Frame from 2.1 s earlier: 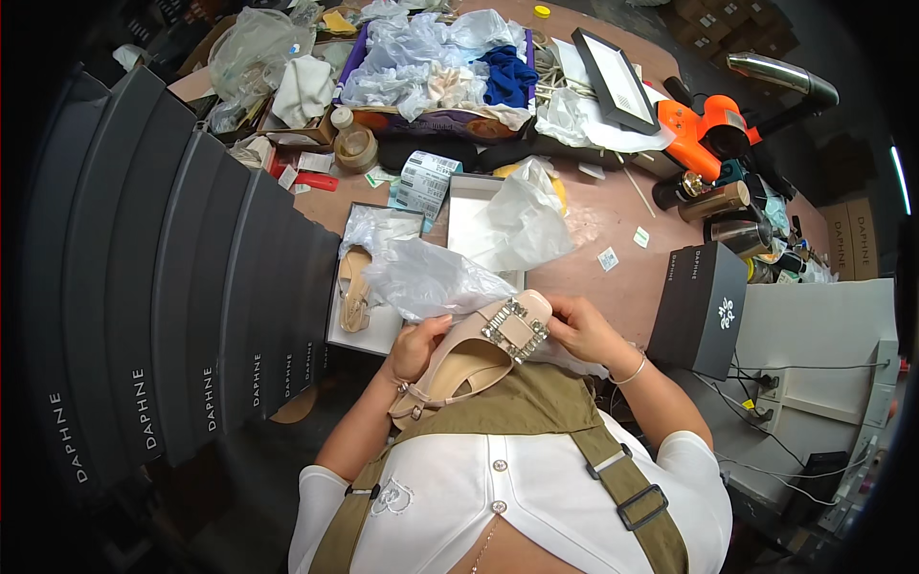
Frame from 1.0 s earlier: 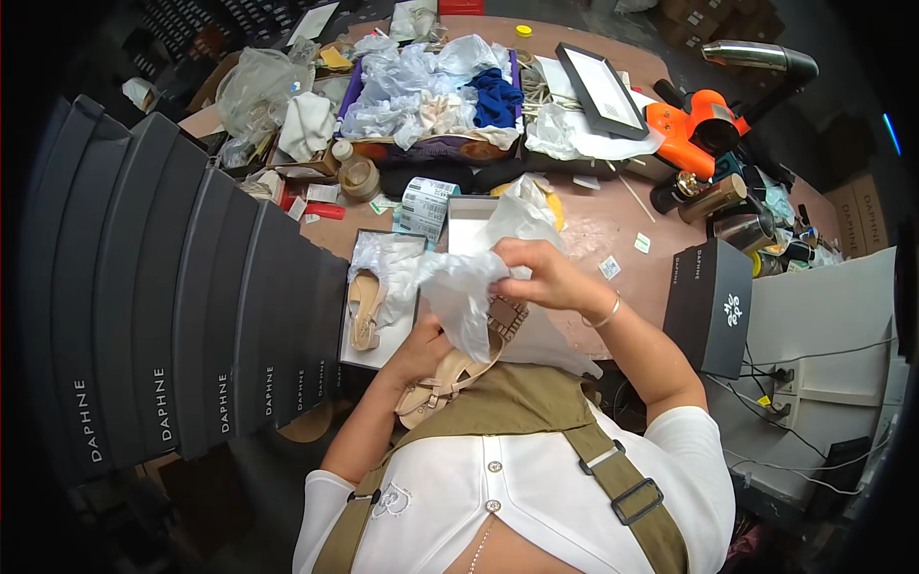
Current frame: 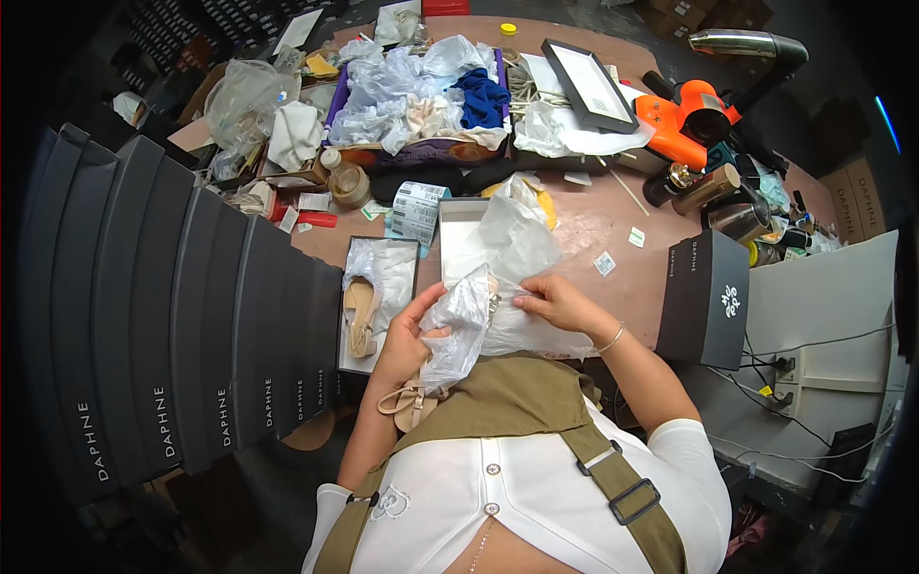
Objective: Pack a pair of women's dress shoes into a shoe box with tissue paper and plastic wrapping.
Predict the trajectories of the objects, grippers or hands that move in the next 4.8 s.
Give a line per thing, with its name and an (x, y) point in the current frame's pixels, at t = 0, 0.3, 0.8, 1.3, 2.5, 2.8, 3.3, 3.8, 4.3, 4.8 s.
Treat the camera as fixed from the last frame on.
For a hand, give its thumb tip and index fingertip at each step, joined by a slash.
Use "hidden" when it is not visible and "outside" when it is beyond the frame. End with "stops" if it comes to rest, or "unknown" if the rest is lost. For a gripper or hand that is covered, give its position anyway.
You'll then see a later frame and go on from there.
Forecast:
beige slingback shoe with jeweled buckle: (442, 356) (430, 313) (466, 299) (463, 300) (451, 303) (477, 273) (486, 261) (499, 283) (500, 287) (507, 285)
beige slingback shoe with wrapped toe: (359, 304) (359, 304) (359, 304) (359, 304) (359, 304) (359, 293) (343, 279) (442, 302) stops
white tissue paper sheet: (474, 319) (461, 276) (462, 238) (456, 251) (424, 256) (464, 235) (476, 221) (483, 235) (484, 236) (495, 224)
left hand: (450, 329)/(443, 285) (433, 294)/(417, 252) (449, 286)/(434, 247) (454, 282)/(429, 235) (434, 280)/(409, 253) (386, 308)/(365, 290) (358, 325)/(347, 298) (435, 336)/(462, 311) (446, 340)/(460, 309) (447, 345)/(467, 307)
right hand: (515, 299)/(522, 305) (509, 247)/(516, 253) (454, 270)/(459, 262) (470, 323)/(464, 298) (457, 322)/(465, 253) (476, 314)/(488, 262) (497, 304)/(492, 271) (529, 303)/(488, 295) (530, 315)/(484, 306) (533, 320)/(485, 304)

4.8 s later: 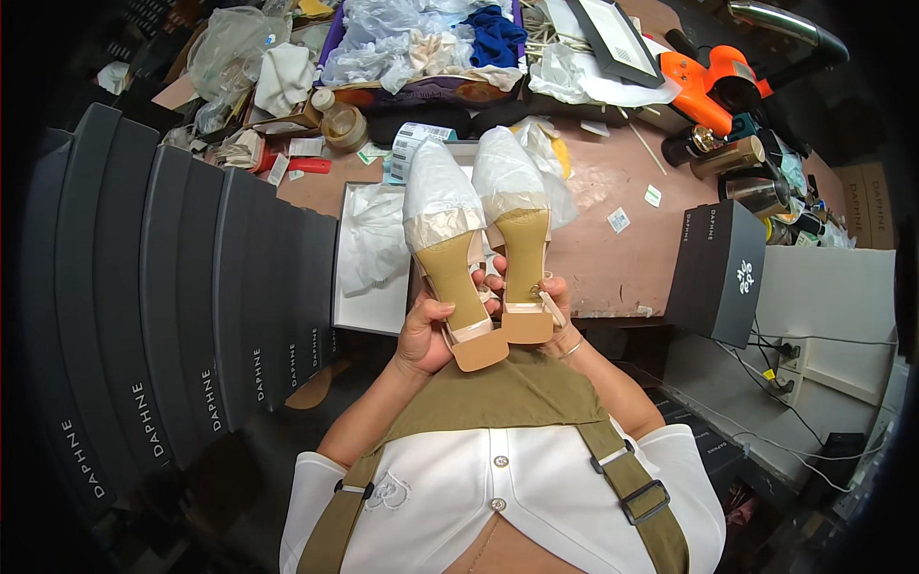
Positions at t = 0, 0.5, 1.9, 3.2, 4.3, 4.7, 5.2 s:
beige slingback shoe with jeweled buckle: (520, 241) (526, 241) (573, 275) (612, 273) (578, 232) stops
beige slingback shoe with wrapped toe: (451, 258) (461, 261) (374, 248) stops
white tissue paper sheet: (508, 172) (515, 178) (536, 229) hidden (573, 202) (573, 202) (579, 207)
translucent white shoe bag: (550, 179) (550, 179) (532, 233) (610, 260) (425, 306) (478, 288) hidden
left hand: (452, 308)/(475, 265) (460, 304)/(483, 266) (504, 243)/(502, 231) (620, 374)/(632, 364) (386, 292)/(402, 273) (462, 289)/(464, 271) (513, 253)/(508, 222)
right hand: (548, 282)/(494, 261) (557, 285)/(503, 262) (595, 300)/(570, 278) (631, 263)/(606, 243) (531, 241)/(528, 224) (475, 212)/(477, 202) (563, 278)/(584, 240)

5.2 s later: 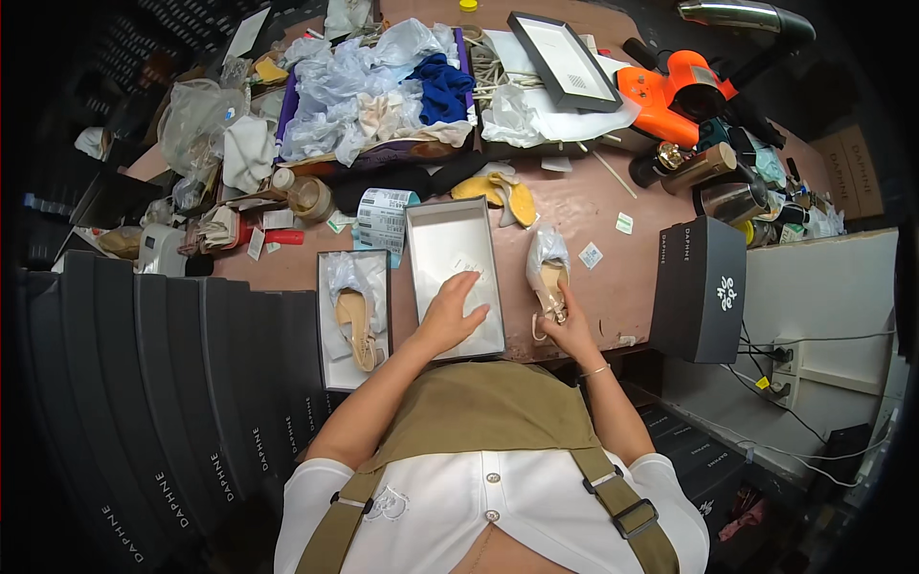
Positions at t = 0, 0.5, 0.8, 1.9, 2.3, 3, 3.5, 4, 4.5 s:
beige slingback shoe with jeweled buckle: (549, 278) (463, 315) (455, 314) (423, 364) (424, 353) (425, 357) (427, 362) stops
white tissue paper sheet: (547, 250) (441, 259) (432, 268) (480, 225) (465, 247) (435, 294) stops
left hand: (484, 309)/(477, 277) (435, 285)/(458, 279) (436, 293)/(447, 283) (406, 329)/(440, 335) (417, 350)/(428, 321) (425, 364)/(430, 324) (427, 369)/(434, 330) stops
right hand: (538, 324)/(556, 282) (462, 294)/(463, 282) (455, 282)/(456, 277) (513, 250)/(512, 236) (452, 336)/(446, 329) (471, 334)/(469, 278) (466, 338)/(467, 287) (470, 328)/(470, 296) (480, 312)/(464, 295)

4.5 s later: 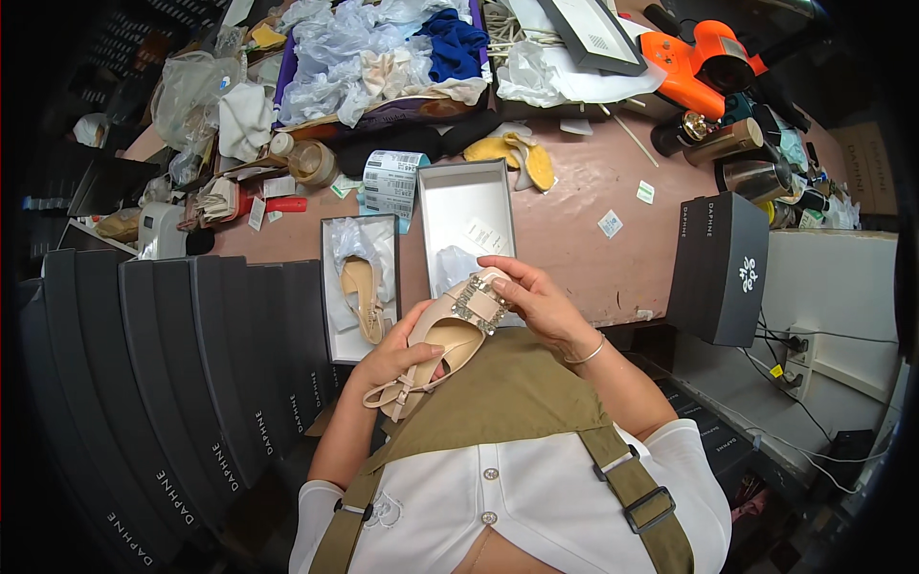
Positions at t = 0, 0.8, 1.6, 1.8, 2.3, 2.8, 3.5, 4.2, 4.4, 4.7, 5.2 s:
beige slingback shoe with jeweled buckle: (445, 337) (444, 340) (446, 346) (446, 338) (436, 333) (437, 333) (439, 334) (437, 338) (413, 347) (392, 368) (462, 374)
white tissue paper sheet: (455, 265) (455, 265) (455, 265) (455, 265) (455, 265) (455, 265) (455, 265) (455, 265) (455, 265) (455, 265) (433, 273)
left hand: (440, 349)/(444, 307) (441, 349)/(440, 305) (449, 357)/(440, 308) (442, 351)/(434, 305) (427, 342)/(424, 297) (429, 346)/(426, 301) (428, 337)/(430, 298) (425, 343)/(426, 303) (411, 330)/(414, 291) (385, 351)/(410, 316) (466, 321)/(463, 313)
right hand: (496, 282)/(479, 263) (494, 312)/(484, 256) (474, 309)/(470, 275) (485, 307)/(476, 252) (486, 311)/(476, 252) (491, 307)/(477, 255) (490, 289)/(479, 253) (475, 305)/(474, 250) (459, 303)/(445, 263) (493, 261)/(498, 223) (486, 191)/(473, 189)

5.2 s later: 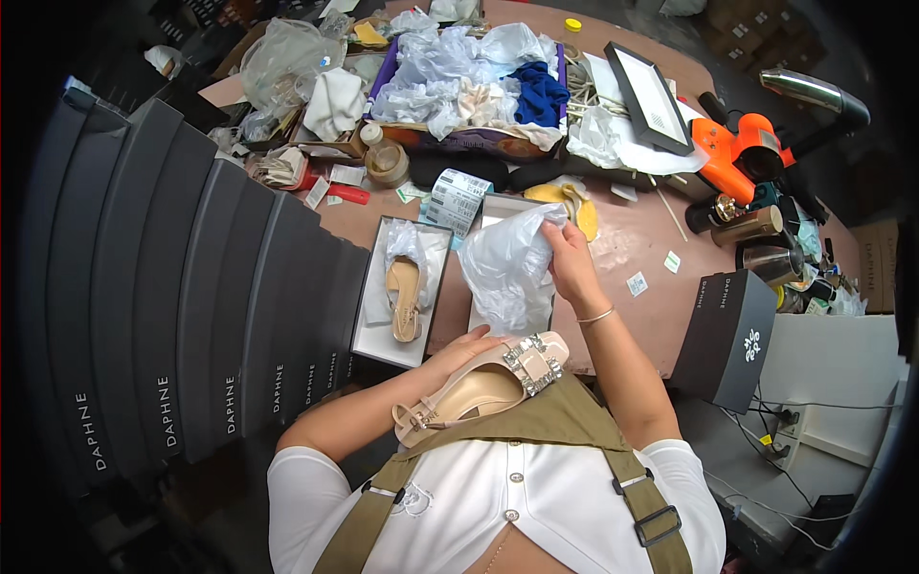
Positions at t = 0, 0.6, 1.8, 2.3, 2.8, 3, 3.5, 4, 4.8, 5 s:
beige slingback shoe with jeweled buckle: (481, 387) (476, 377) (477, 376) (469, 368) (471, 366) (458, 367) (459, 341) (468, 326) (472, 283) (488, 294)
white tissue paper sheet: (508, 268) (425, 299) (495, 319) (475, 309) (515, 309) (523, 338) (509, 313) (516, 291) (486, 256) (501, 250)
left hand: (500, 337)/(492, 334) (422, 293)/(443, 281) (489, 356)/(502, 328) (479, 350)/(483, 314) (473, 343)/(483, 323) (475, 329)/(491, 304) (471, 292)/(474, 261) (475, 305)/(478, 262) (465, 259)/(452, 226) (472, 271)/(468, 242)
right hand: (545, 225)/(533, 222) (552, 288)/(551, 272) (547, 337)/(530, 305) (584, 241)/(575, 190) (553, 321)/(549, 309) (523, 318)/(513, 297) (523, 334)/(508, 318) (495, 338)/(493, 322) (502, 235)/(508, 235) (477, 285)/(481, 275)

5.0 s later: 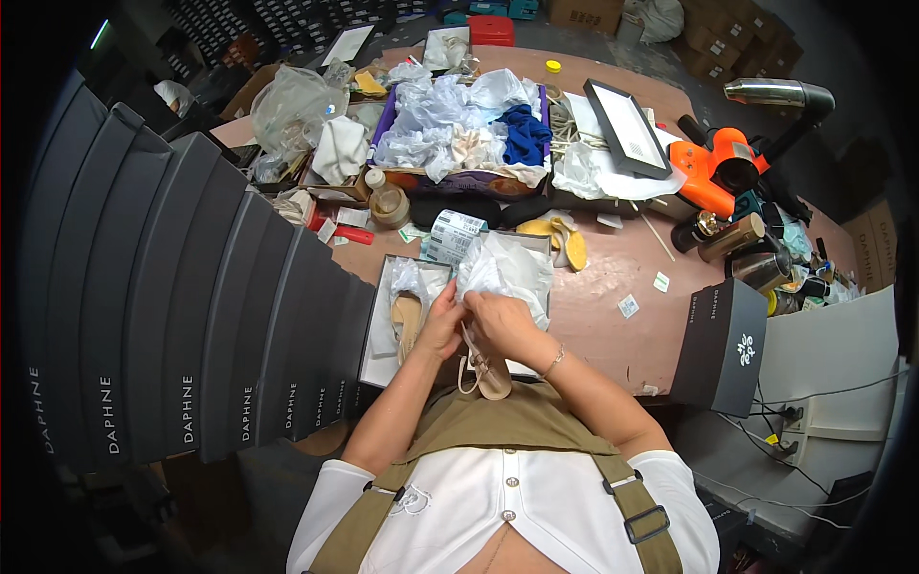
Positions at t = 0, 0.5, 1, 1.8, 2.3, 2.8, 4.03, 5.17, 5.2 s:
beige slingback shoe with jeweled buckle: (485, 321) (487, 328) (476, 329) (611, 299) (604, 297) (541, 315) (511, 292) (506, 316) (504, 314)
beige slingback shoe with wrapped toe: (406, 313) (406, 313) (406, 313) (406, 313) (406, 313) (406, 313) (406, 313) (430, 317) (430, 317)
white tissue paper sheet: (488, 270) (485, 275) (468, 279) (611, 252) (604, 248) hidden hidden hidden hidden
translucent white shoe bag: (526, 277) (526, 277) (526, 277) (530, 287) (493, 218) (502, 253) (509, 271) (500, 309) (498, 307)
left hand: (469, 301)/(465, 276) (481, 300)/(460, 263) (472, 304)/(454, 269) (531, 275)/(528, 256) (404, 195)/(394, 218) (485, 302)/(505, 275) (489, 306)/(489, 292) (431, 348)/(434, 339) (434, 348)/(436, 338)
right hand: (474, 313)/(478, 304) (493, 323)/(495, 275) (481, 305)/(487, 271) (617, 334)/(599, 318) (627, 325)/(593, 313) (570, 331)/(544, 329) (508, 382)/(502, 348) (503, 257)/(509, 257) (504, 256)/(509, 256)

